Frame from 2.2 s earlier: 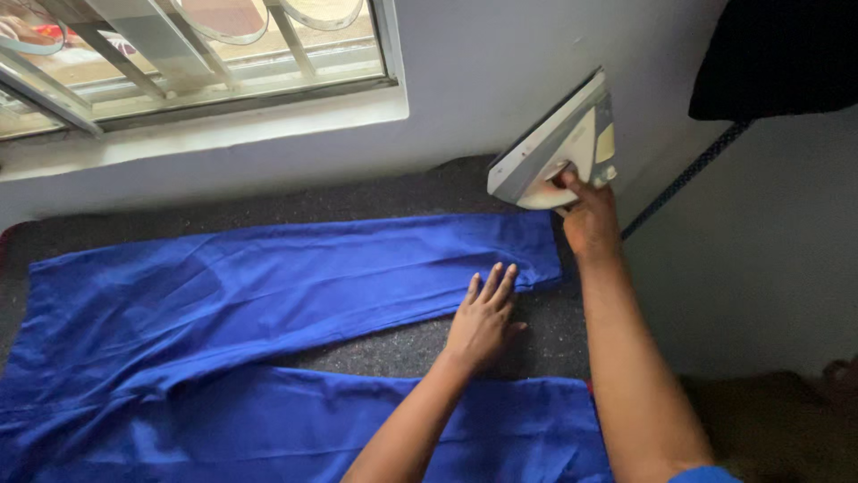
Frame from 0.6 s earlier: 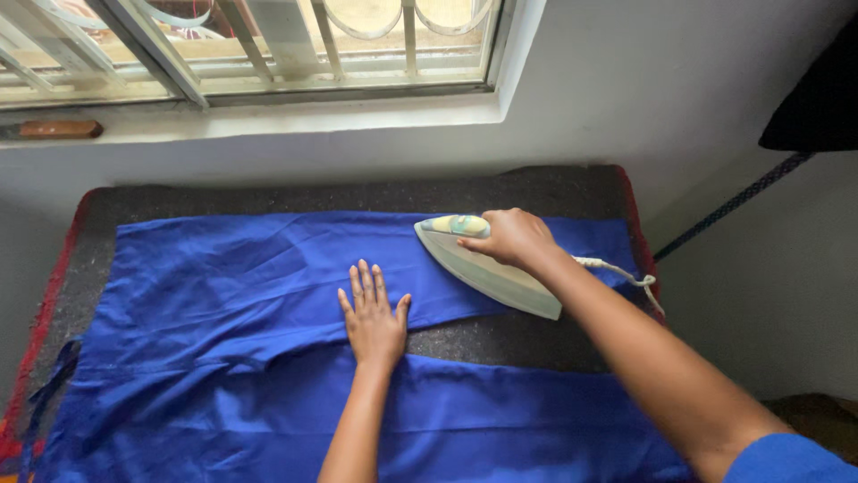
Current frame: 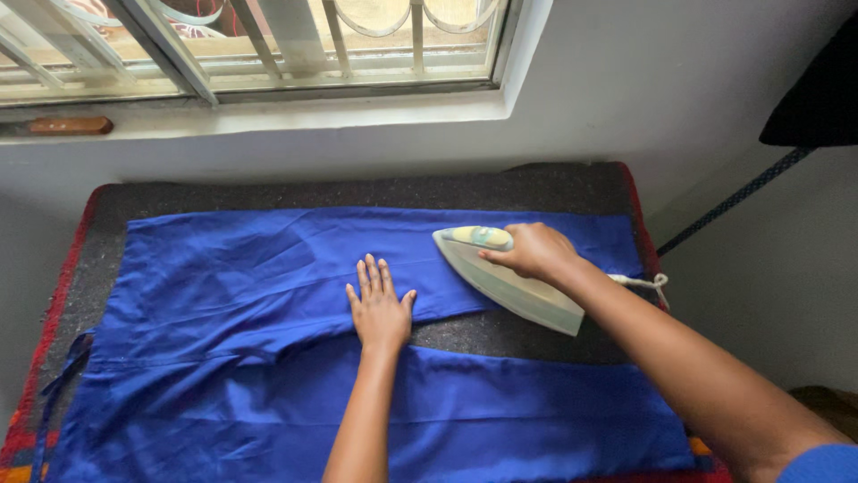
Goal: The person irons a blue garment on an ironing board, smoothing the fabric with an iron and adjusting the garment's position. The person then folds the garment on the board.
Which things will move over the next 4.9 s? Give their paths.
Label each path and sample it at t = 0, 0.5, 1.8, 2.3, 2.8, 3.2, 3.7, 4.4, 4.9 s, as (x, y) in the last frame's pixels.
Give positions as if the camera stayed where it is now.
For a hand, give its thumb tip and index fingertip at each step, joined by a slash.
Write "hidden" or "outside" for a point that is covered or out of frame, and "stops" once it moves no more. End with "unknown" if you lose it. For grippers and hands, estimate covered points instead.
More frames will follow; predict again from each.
white and pale blue steam iron: (504, 275) (560, 293) (625, 289) (624, 255) (649, 270) (704, 313) (531, 267) (454, 264) (412, 241)
blue drawstring trousers: (322, 309) (322, 309) (322, 309) (322, 309) (322, 309) (322, 309) (340, 313) (340, 322) (338, 321)
left hand: (414, 293)/(378, 261) (418, 282)/(389, 249) (492, 287)/(468, 247) (486, 287)/(461, 247) (485, 288)/(461, 248) (479, 295)/(456, 262) (450, 316)/(444, 304) (383, 340)/(385, 334) (383, 344)/(383, 336)
right hand: (480, 257)/(506, 243) (538, 262)/(570, 261) (612, 245)/(632, 269) (623, 210)/(644, 214) (656, 228)/(666, 250) (694, 265)/(712, 288) (508, 250)/(536, 240) (438, 260)/(454, 230) (385, 223)/(412, 204)

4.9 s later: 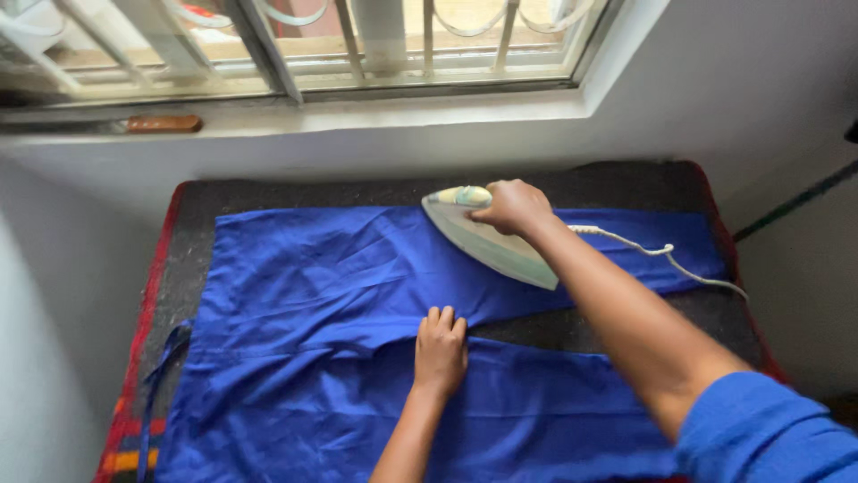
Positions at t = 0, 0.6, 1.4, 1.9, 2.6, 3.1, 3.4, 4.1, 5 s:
white and pale blue steam iron: (489, 237) (544, 303) (478, 283) (513, 299) (533, 312) (458, 315) (451, 311) (461, 324) (448, 337)
blue drawstring trousers: (402, 315) (423, 341) (386, 371) (389, 368) (391, 352) (364, 371) (356, 376) (371, 381) (349, 389)
left hand: (461, 338)/(461, 330) (390, 354)/(381, 320) (433, 379)/(416, 378) (364, 372)/(356, 349) (384, 344)/(387, 325) (359, 361)/(355, 335) (401, 385)/(406, 358) (368, 355)/(368, 346) (349, 390)/(351, 385)
right hand: (465, 219)/(488, 201) (544, 318)/(535, 282) (463, 277)/(475, 250) (508, 309)/(504, 275) (537, 324)/(532, 285) (442, 322)/(450, 289) (436, 318)/(445, 289) (446, 333)/(451, 298) (448, 349)/(440, 317)

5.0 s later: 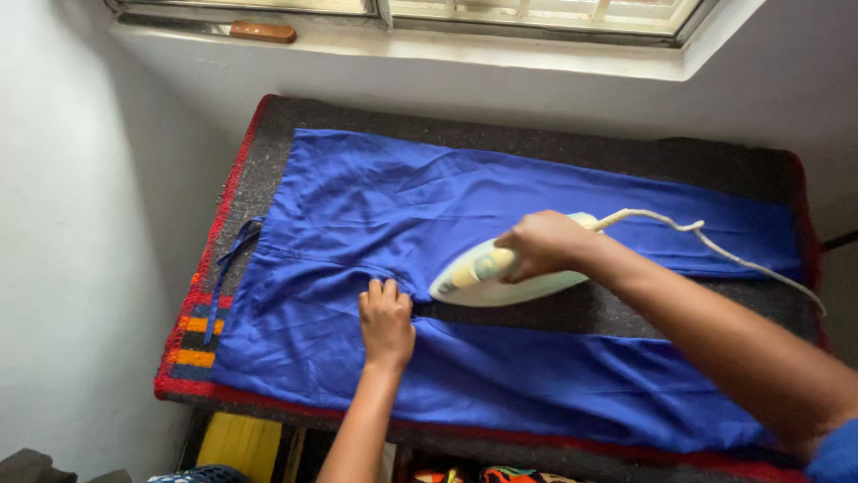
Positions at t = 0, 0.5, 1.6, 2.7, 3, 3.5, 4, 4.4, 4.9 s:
white and pale blue steam iron: (507, 271) (485, 272) (628, 251) (683, 217) (683, 217) (683, 217) (650, 237) (641, 234) (698, 293)
blue drawstring trousers: (426, 275) (411, 269) (438, 261) (435, 271) (454, 280) (493, 275) (466, 261) (473, 268) (462, 272)
left hand: (402, 308)/(404, 303) (410, 310)/(406, 305) (517, 261)/(507, 218) (597, 348)/(589, 333) (636, 333)/(629, 323) (654, 337)/(643, 310) (515, 309)/(497, 294) (445, 272)/(428, 257) (514, 296)/(514, 290)
right hand: (506, 281)/(500, 253) (476, 280)/(482, 251) (626, 228)/(639, 228) (714, 361)/(757, 357) (767, 378)/(789, 355) (801, 282)/(825, 265) (655, 231)/(665, 211) (644, 222)/(660, 195) (693, 289)/(728, 264)

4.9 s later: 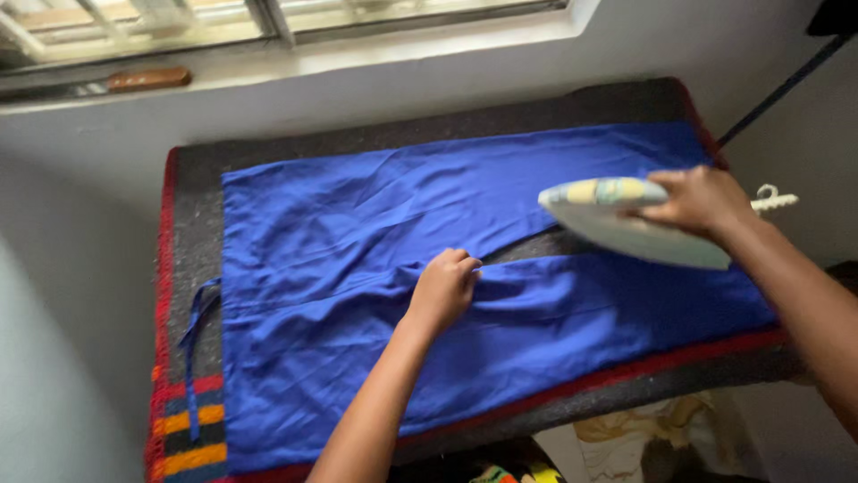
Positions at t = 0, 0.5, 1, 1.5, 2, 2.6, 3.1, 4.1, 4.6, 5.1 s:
white and pale blue steam iron: (630, 219) (643, 295) (612, 305) (560, 312) (557, 325) (591, 354) (658, 331) (567, 326) (616, 330) (656, 312)
blue drawstring trousers: (422, 268) (412, 247) (438, 263) stops
left hand: (480, 275)/(478, 269) (472, 255)/(457, 251) (499, 320)/(475, 291) (468, 378)/(422, 348) (451, 389)/(398, 366) (450, 392)/(397, 367) (445, 386)/(396, 357) (454, 360)/(437, 331) stops
right hand: (628, 216)/(647, 186) (660, 299)/(672, 266) (622, 318)/(633, 278) (567, 331)/(576, 294) (564, 343)/(574, 305) (599, 383)/(607, 339) (672, 338)/(679, 301) (572, 342)/(578, 298) (633, 348)/(632, 301) (668, 306)/(693, 281)

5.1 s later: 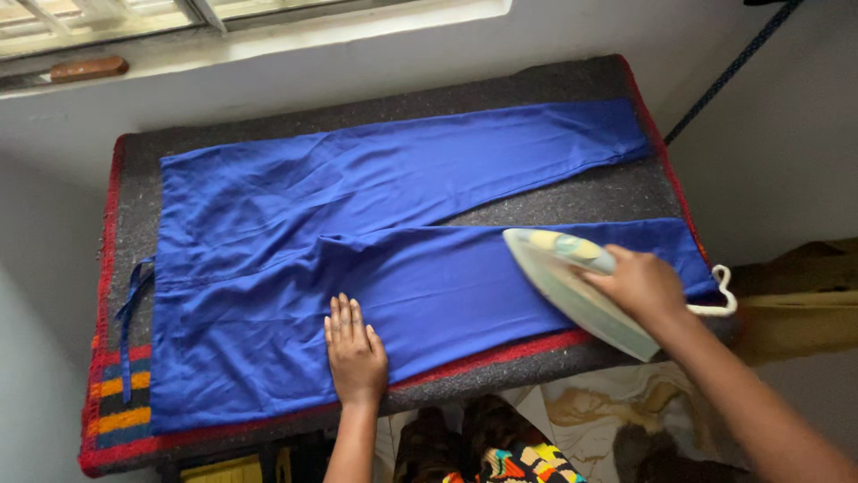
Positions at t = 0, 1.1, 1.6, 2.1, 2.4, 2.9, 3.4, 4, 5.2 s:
white and pale blue steam iron: (579, 284) (646, 277) (646, 275) (684, 259) (723, 283) (665, 316) (646, 252) (622, 251) (682, 318)
left hand: (368, 328)/(351, 300) (519, 292)/(499, 253) (561, 294)/(538, 257) (568, 294)/(540, 258) (566, 296)/(543, 261) (505, 308)/(477, 277) (499, 313)/(468, 279) (492, 318)/(464, 288) (464, 332)/(441, 306)
right hand: (575, 275)/(607, 252) (657, 257)/(673, 264) (658, 251)/(664, 256) (707, 228)/(716, 236) (745, 246)/(749, 264) (683, 286)/(690, 297) (660, 219)/(669, 230) (629, 221)/(638, 234) (689, 294)/(699, 309)

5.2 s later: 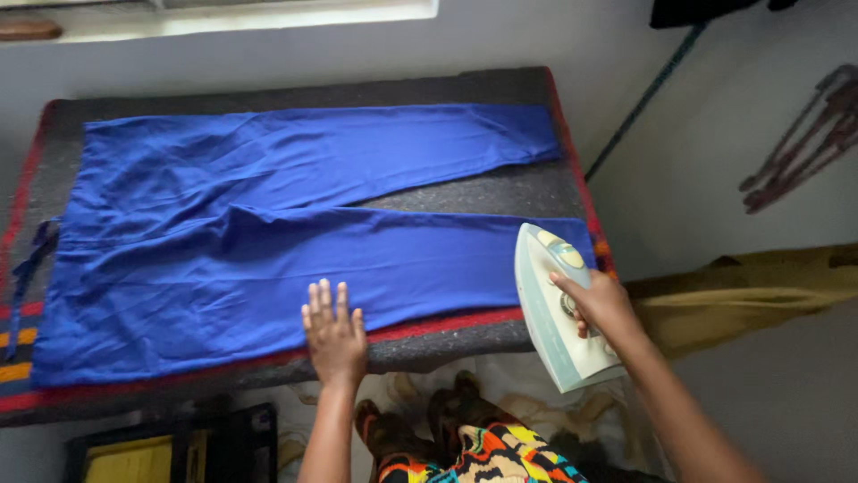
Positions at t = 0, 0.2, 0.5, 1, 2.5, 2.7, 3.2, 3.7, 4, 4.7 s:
white and pale blue steam iron: (563, 306) (587, 306) (509, 249) (421, 293) (471, 259) (471, 259) (471, 259) (471, 259) (461, 264) (363, 234)
left hand: (357, 309)/(337, 284) (339, 326)/(322, 306) (318, 343)/(323, 339) (205, 339)/(209, 332) (205, 330)/(210, 336) (224, 328)/(217, 337) (215, 335)/(217, 341) (207, 339)/(211, 328) (204, 335)/(212, 335) (223, 333)/(222, 330)
right hand: (554, 277)/(567, 293) (562, 280)/(587, 294) (503, 265)/(521, 244) (409, 318)/(430, 283) (590, 240)/(598, 230) (585, 218)/(587, 215) (567, 243)/(560, 232) (572, 202)/(574, 193) (450, 273)/(463, 239) (314, 223)/(353, 205)

